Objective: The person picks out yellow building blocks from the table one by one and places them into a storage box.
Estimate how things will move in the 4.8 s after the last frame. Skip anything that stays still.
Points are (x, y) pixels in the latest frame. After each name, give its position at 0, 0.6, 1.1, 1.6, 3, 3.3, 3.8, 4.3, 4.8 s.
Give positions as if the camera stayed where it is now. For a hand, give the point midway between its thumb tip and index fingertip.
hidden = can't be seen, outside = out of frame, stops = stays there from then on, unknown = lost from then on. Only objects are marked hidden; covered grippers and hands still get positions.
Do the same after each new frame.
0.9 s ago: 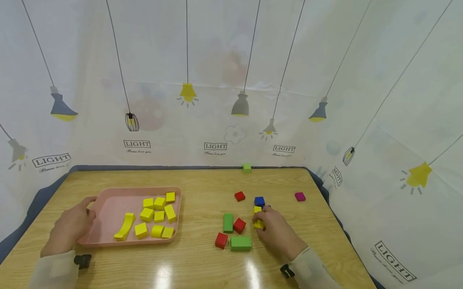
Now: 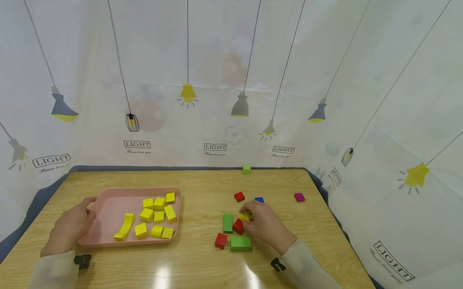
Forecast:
small yellow block: (245, 217) (218, 205) (192, 196) (173, 199) (175, 206) stops
right hand: (242, 215) (215, 204) (191, 197) (175, 200) (198, 199) (217, 200) (246, 206) (254, 208) (252, 210)

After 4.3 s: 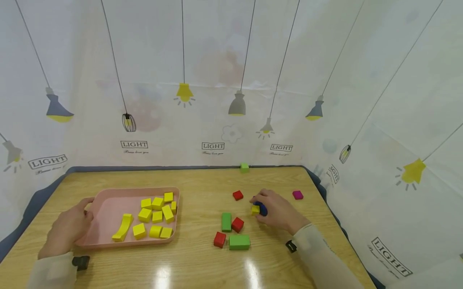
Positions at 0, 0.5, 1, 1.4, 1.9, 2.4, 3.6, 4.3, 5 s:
yellow cube block: (255, 210) (254, 210) (254, 210) (251, 210) (242, 205) (223, 202) (156, 200) (132, 205) (131, 204)
right hand: (253, 207) (250, 209) (250, 209) (246, 209) (238, 205) (220, 201) (157, 202) (134, 200) (143, 201)

